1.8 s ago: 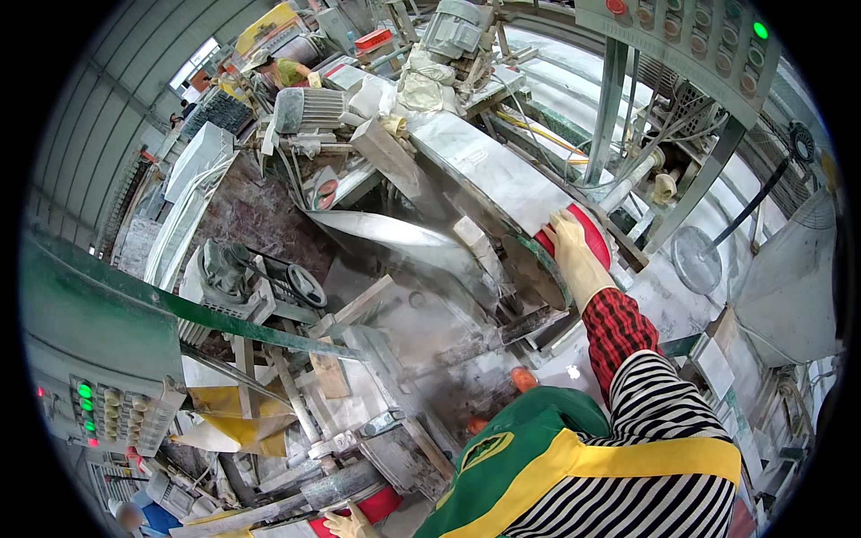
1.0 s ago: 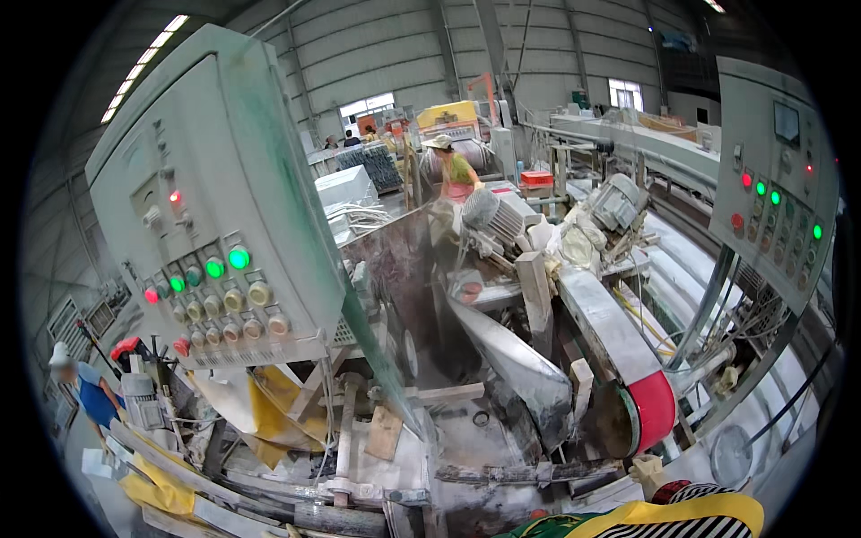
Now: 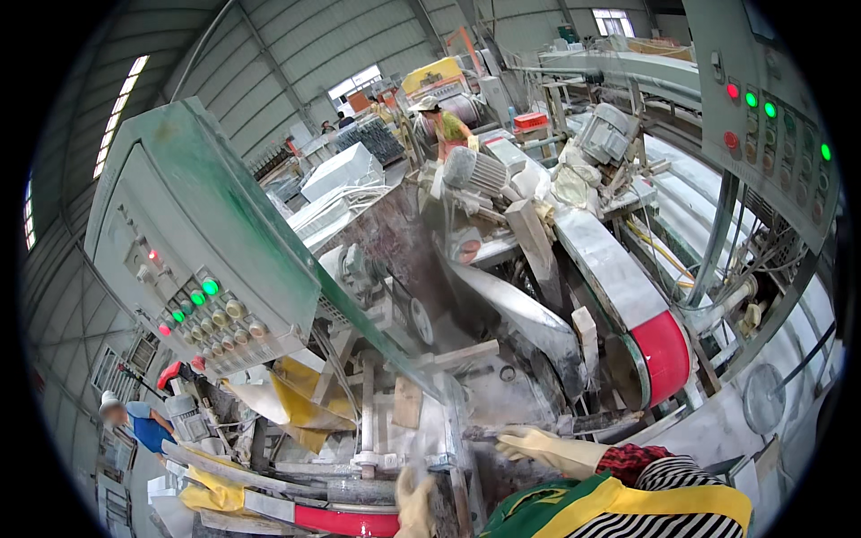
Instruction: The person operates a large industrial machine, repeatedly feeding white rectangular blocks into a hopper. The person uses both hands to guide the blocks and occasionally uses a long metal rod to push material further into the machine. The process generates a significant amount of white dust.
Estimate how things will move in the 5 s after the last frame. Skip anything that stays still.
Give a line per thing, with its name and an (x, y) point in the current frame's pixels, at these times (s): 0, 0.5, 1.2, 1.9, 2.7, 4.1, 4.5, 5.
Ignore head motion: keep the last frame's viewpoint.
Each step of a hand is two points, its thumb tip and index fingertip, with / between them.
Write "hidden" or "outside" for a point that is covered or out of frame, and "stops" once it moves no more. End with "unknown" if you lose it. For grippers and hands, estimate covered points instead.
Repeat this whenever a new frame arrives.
white rectangular tile: (414, 476) (559, 393) (652, 332) (655, 322) (655, 322) hidden hidden hidden
left hand: (435, 480)/(414, 467) (553, 449)/(546, 413) (410, 473)/(407, 468) (338, 494)/(320, 493) (354, 504)/(336, 503) (369, 506)/(345, 504) (372, 506)/(347, 504) (325, 498)/(299, 504)
right hand: (504, 437)/(498, 436) (574, 397)/(567, 386) (654, 338)/(669, 331) (635, 389)/(635, 383) (594, 438)/(595, 431) (596, 452)/(596, 449) stops

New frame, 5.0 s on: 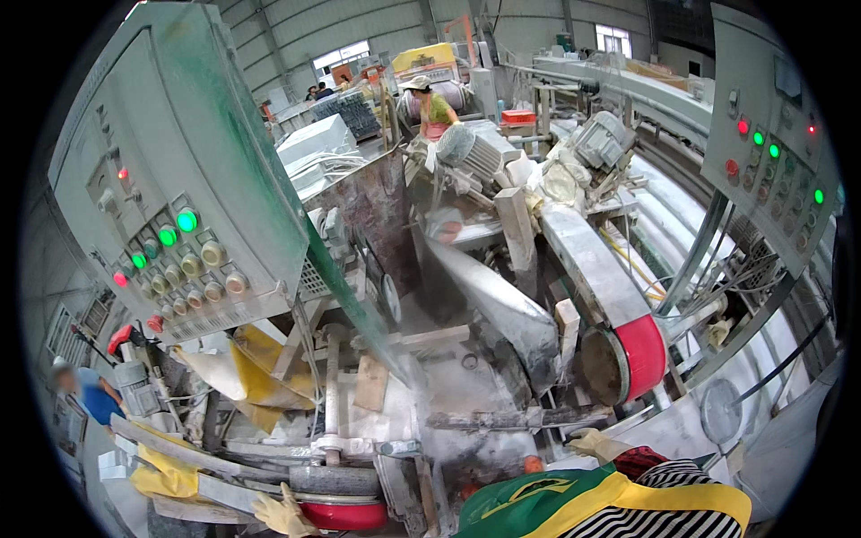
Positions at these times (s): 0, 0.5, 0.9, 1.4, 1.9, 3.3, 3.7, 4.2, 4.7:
white rectangular tile: (273, 507) (289, 510) (356, 493) (538, 377) (639, 335) (633, 316) (633, 316) hidden hidden
white rectangular tile: hidden hidden hidden hidden hidden (265, 500) (275, 504) (280, 506) (372, 464)
left hand: (287, 488)/(258, 495) (299, 497)/(277, 498) (377, 490)/(351, 477) (512, 438)/(515, 402) (326, 500)/(302, 480) (283, 487)/(257, 496) (277, 488)/(264, 499) (297, 497)/(279, 501) (387, 479)/(356, 469)
right hand: (568, 444)/(569, 440) (560, 439)/(559, 433) (521, 442)/(517, 433) (543, 388)/(546, 366) (633, 343)/(647, 334) (596, 432)/(594, 431) (570, 418)/(567, 412) (572, 443)/(574, 438) (495, 443)/(491, 434)

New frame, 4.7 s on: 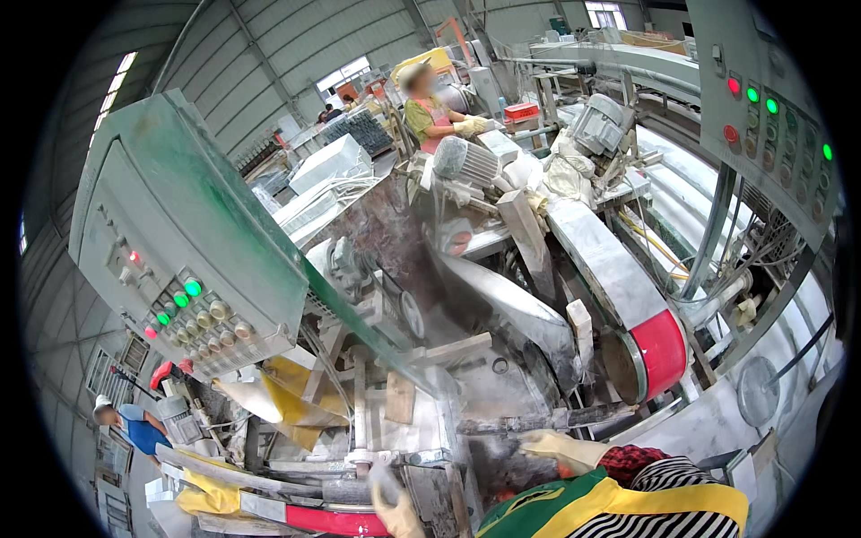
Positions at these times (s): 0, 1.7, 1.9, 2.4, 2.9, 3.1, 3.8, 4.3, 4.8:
white rectangular tile: (386, 484) (645, 330) (641, 327) (639, 323) (634, 319) (634, 319) hidden hidden hidden
left hand: (402, 497)/(374, 490) outside/(345, 515) (355, 519)/(335, 519) (357, 516)/(335, 518) (365, 515)/(336, 516) (367, 516)/(338, 517) (365, 517)/(335, 519) (364, 516)/(337, 519) (342, 518)/(324, 520)
right hand: (512, 453)/(509, 445) (646, 332)/(663, 321) (651, 335)/(664, 322) (638, 338)/(652, 322) (615, 360)/(628, 337) (625, 353)/(642, 330) (617, 348)/(635, 323) (619, 337)/(633, 317) (624, 384)/(642, 349)

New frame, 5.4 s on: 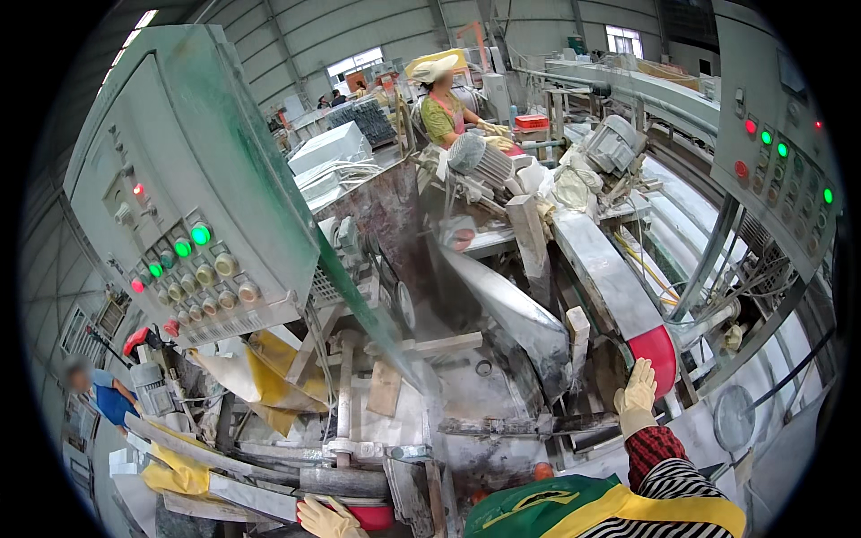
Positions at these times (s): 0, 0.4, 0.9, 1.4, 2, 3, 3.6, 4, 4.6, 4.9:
white rectangular tile: hidden hidden (291, 510) (291, 510) (291, 510) (298, 508) (359, 501) (490, 398) (652, 343) (653, 333)
left hand: (325, 499)/(310, 502) (330, 500)/(311, 500) (339, 501)/(314, 499) (348, 502)/(322, 499) (358, 508)/(329, 505) (312, 497)/(287, 502) (386, 497)/(349, 488) (506, 433)/(490, 394) (331, 494)/(302, 492) (334, 495)/(302, 491)
right hand: (625, 394)/(645, 358) (628, 390)/(645, 356) (629, 386)/(645, 354) (630, 384)/(644, 351) (628, 384)/(641, 348) (631, 376)/(640, 346) (588, 381)/(596, 361) (489, 408)/(488, 389) (649, 349)/(664, 335) (648, 338)/(664, 329)

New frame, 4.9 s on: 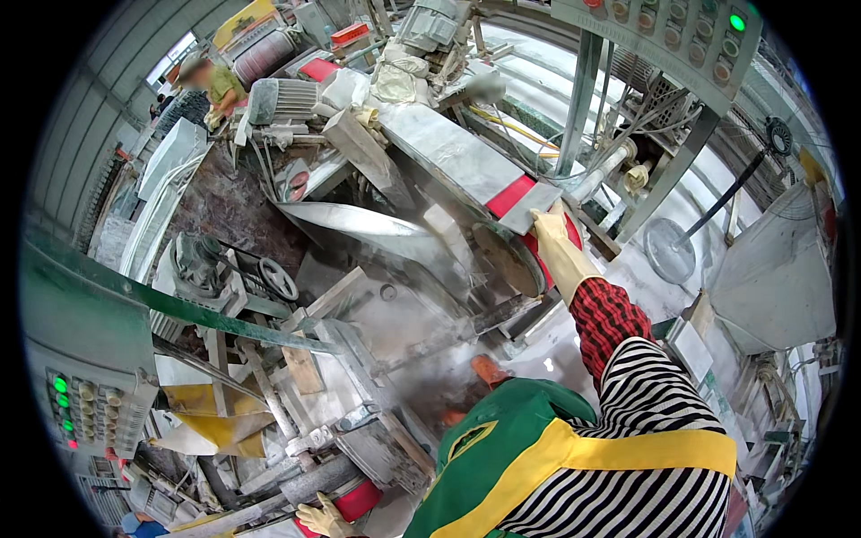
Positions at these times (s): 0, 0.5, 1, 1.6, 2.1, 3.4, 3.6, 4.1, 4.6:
white rectangular tile: (530, 208) (511, 198) (501, 201) (501, 201) hidden hidden hidden hidden hidden
white rectangular tile: hidden hidden (292, 535) (297, 526) (321, 520) (519, 210) (527, 204) (526, 205) (513, 205)
left hand: (322, 493)/(298, 505) (328, 494)/(302, 504) (332, 488)/(307, 500) (294, 511)/(284, 526) (334, 501)/(310, 510) (330, 508)/(303, 508) (339, 507)/(304, 499) (353, 514)/(316, 495) (345, 504)/(312, 499)
right hand: (531, 210)/(549, 193) (525, 200)/(539, 185) (524, 218)/(525, 205) (541, 285)/(539, 279) (441, 351)/(435, 347) (518, 220)/(529, 206) (524, 211)/(542, 196) (524, 202)/(511, 218) (523, 211)/(530, 199)

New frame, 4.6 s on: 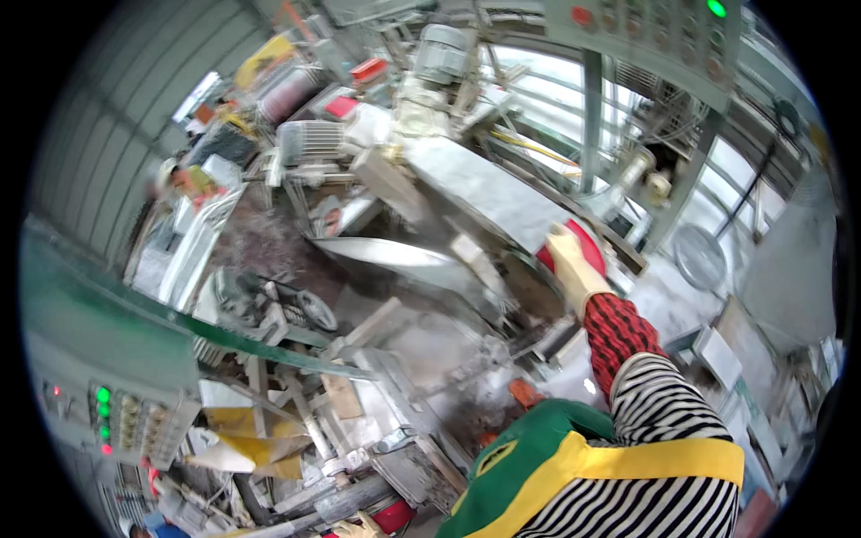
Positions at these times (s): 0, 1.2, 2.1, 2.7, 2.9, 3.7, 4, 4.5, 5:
white rectangular tile: hidden hidden outside outside outside outside (336, 532) (359, 504) (424, 366)
left hand: (377, 518)/(345, 512) (345, 508)/(323, 517) (341, 518)/(327, 530) (346, 516)/(329, 529) (349, 517)/(331, 530) (334, 514)/(327, 529) (343, 514)/(331, 529) (378, 495)/(348, 501) (434, 429)/(394, 400)
right hand: (553, 234)/(559, 221) (531, 276)/(528, 259) (543, 361)/(545, 354) (552, 355)/(557, 348) (551, 356)/(554, 351) (551, 360)/(556, 353) (552, 358)/(556, 352) (494, 377)/(490, 367) (444, 359)/(436, 340)

